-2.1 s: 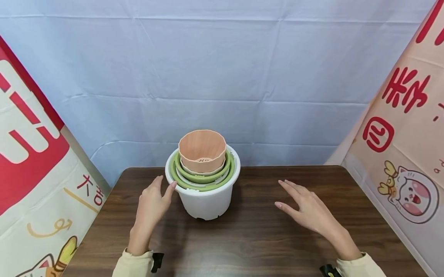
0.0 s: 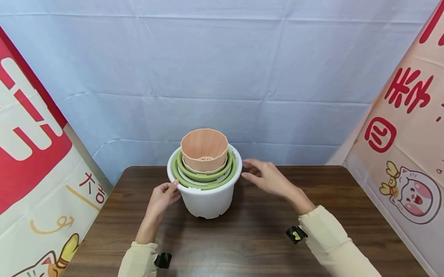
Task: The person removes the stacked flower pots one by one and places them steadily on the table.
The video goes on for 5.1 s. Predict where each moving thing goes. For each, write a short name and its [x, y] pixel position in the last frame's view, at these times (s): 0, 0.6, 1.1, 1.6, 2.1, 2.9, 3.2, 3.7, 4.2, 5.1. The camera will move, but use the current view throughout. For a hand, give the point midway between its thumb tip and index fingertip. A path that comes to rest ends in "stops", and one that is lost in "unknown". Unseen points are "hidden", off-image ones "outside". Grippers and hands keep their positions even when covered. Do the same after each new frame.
peach plastic flower pot: [205, 150] [205, 150] [205, 150] [205, 150] [205, 150] [206, 151] [206, 151] [207, 149] [209, 147] [214, 144]
right hand: [247, 168] [239, 159] [233, 153] [231, 150] [230, 148] [234, 151] [234, 150] [235, 149] [239, 147] [245, 142]

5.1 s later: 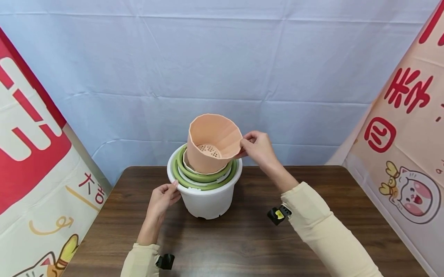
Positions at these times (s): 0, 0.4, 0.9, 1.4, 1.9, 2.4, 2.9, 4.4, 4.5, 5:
peach plastic flower pot: [214, 144] [223, 140] [241, 135] [260, 136] [267, 146] [264, 161] [261, 173] [257, 180] stops
right hand: [245, 142] [255, 137] [274, 133] [290, 135] [296, 145] [291, 161] [286, 172] [280, 179] stops

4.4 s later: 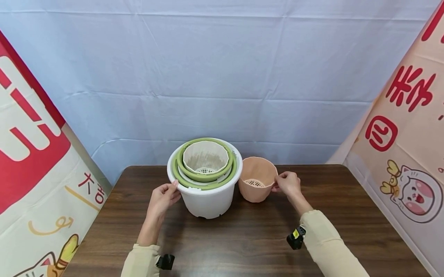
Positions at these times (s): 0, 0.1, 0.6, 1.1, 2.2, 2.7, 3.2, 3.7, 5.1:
right hand: [281, 178] [281, 178] [280, 176] [279, 174] [281, 170] [278, 168] [272, 165] [266, 162] [249, 157]

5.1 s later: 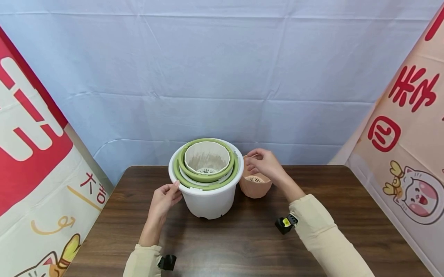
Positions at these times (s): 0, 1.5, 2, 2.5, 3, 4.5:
right hand: [251, 158] [242, 157] [240, 157] [239, 156] [237, 155] [234, 156]

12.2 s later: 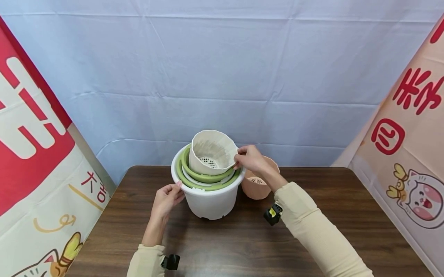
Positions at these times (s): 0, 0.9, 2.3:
right hand: [239, 158] [240, 155] [246, 150]

